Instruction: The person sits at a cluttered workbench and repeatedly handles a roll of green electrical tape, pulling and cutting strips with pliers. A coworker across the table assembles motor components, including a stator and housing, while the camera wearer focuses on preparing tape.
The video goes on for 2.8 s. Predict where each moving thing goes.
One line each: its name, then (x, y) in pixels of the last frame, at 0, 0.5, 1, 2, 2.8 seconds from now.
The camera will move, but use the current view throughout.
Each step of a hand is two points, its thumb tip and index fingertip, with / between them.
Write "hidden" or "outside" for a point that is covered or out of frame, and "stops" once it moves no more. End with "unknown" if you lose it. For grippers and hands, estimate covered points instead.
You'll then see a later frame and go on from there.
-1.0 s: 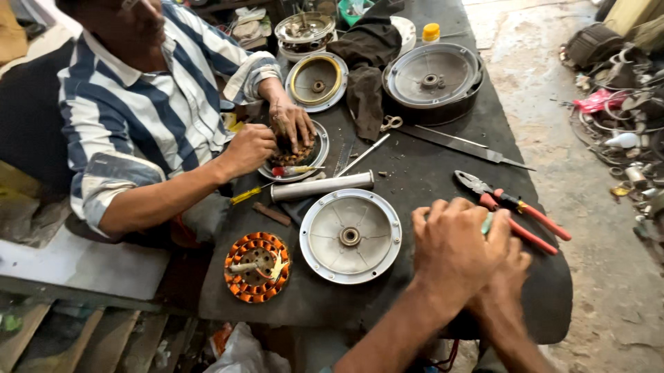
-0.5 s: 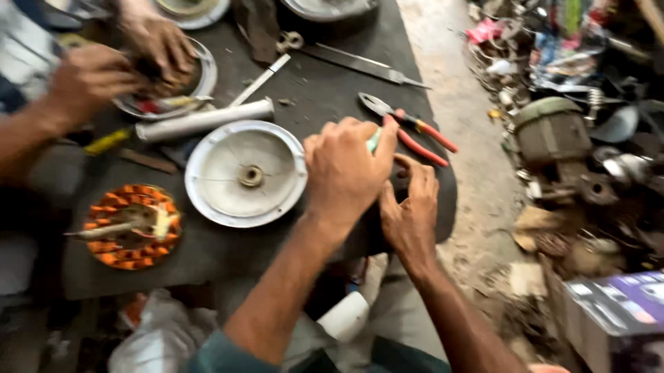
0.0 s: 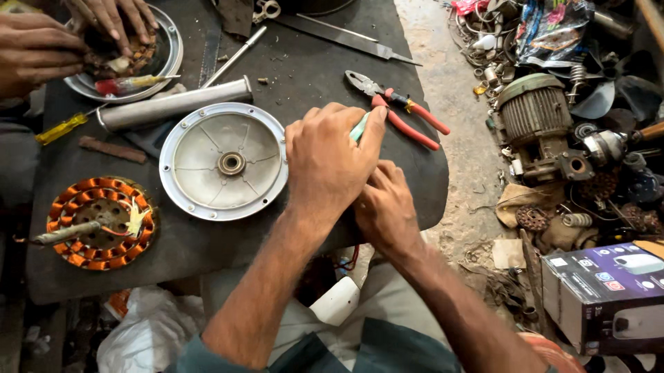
green ring: (357, 133) (344, 139) (347, 136) (334, 153) (333, 148)
small brown sandpaper piece: hidden hidden hidden (355, 189) (369, 184)
left hand: (382, 110)/(365, 121) (375, 116)/(364, 126) (376, 114)/(363, 124) (340, 101)/(337, 107) (233, 206)/(257, 196)
right hand: (350, 193)/(341, 181) (348, 196)/(333, 182) (346, 193)/(331, 182) (359, 182)/(348, 176) (371, 176)/(376, 166)

